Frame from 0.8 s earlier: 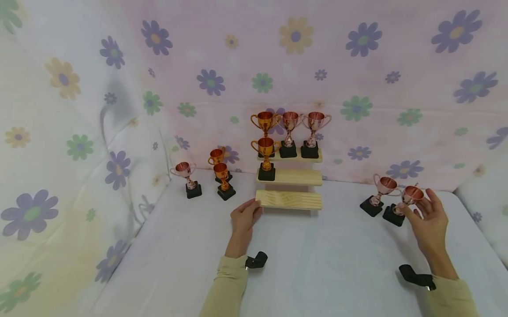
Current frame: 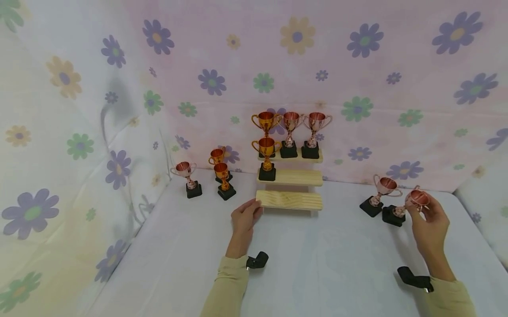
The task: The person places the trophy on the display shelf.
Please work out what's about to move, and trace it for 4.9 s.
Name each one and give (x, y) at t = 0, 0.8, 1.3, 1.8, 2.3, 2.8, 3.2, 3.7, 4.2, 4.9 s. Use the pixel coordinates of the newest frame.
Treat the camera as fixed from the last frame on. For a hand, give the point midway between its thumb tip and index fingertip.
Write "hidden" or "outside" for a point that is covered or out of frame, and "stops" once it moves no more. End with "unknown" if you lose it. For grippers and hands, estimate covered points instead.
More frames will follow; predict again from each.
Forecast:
rose-gold trophy with black base: (406, 207) (425, 227) (417, 255) (382, 259) (336, 229) (311, 199) (302, 186) (297, 165) (291, 160) (290, 160)
right hand: (409, 197) (426, 221) (419, 251) (386, 255) (336, 225) (311, 194) (303, 180) (296, 157) (287, 149) (302, 158)

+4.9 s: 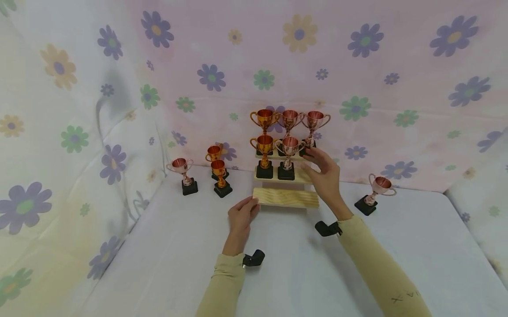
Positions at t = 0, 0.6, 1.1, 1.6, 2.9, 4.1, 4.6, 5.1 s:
rose-gold trophy with black base: (374, 195) (374, 195) (374, 195) (375, 195) (350, 186) (316, 162) (311, 160) (310, 160)
right hand: (301, 156) (387, 165) (391, 184) (377, 188) (347, 181) (313, 153) (307, 154) (322, 168)

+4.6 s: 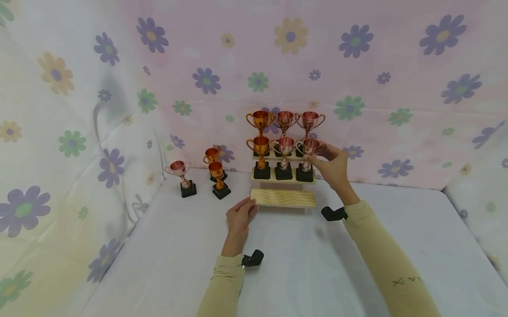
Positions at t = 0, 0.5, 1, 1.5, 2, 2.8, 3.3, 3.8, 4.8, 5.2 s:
rose-gold trophy with black base: (183, 179) (183, 179) (183, 179) (183, 179) (183, 179) (183, 179) (183, 178) (181, 178) (207, 194) (242, 194)
left hand: (248, 199) (248, 200) (230, 196) (178, 195) (181, 177) (172, 172) (171, 171) (171, 169) (198, 180) (234, 183)
right hand: (303, 154) (318, 168) (310, 200) stops

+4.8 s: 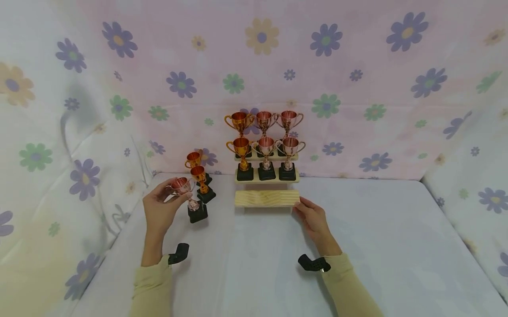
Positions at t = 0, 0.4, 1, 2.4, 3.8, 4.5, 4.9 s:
rose-gold trophy with black base: (190, 199) (226, 197) (267, 191) (291, 182) stops
left hand: (179, 186) (216, 187) (263, 180) (289, 171) (208, 203) (192, 177) (197, 172)

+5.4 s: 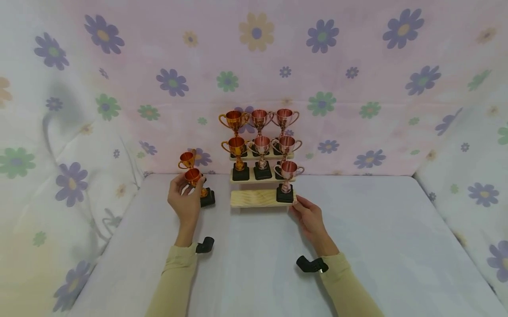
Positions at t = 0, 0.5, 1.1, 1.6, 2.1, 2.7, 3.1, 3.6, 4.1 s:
gold trophy with black base: (199, 188) (204, 184) (245, 192) (254, 186) (259, 182) stops
left hand: (190, 175) (193, 173) (237, 180) (248, 173) (252, 169) (252, 171) (231, 184) (202, 193) (179, 174)

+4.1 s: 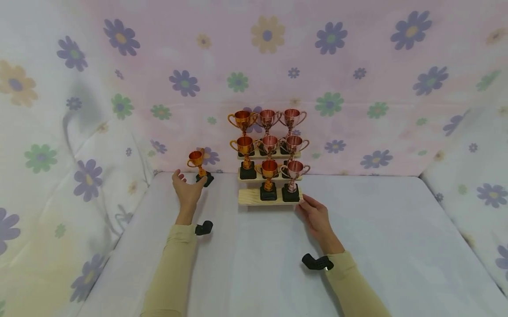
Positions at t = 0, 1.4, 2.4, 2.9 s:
gold trophy with black base: (200, 168) (206, 169) (232, 183) (244, 183)
left hand: (188, 172) (196, 158) (223, 174) (236, 173)

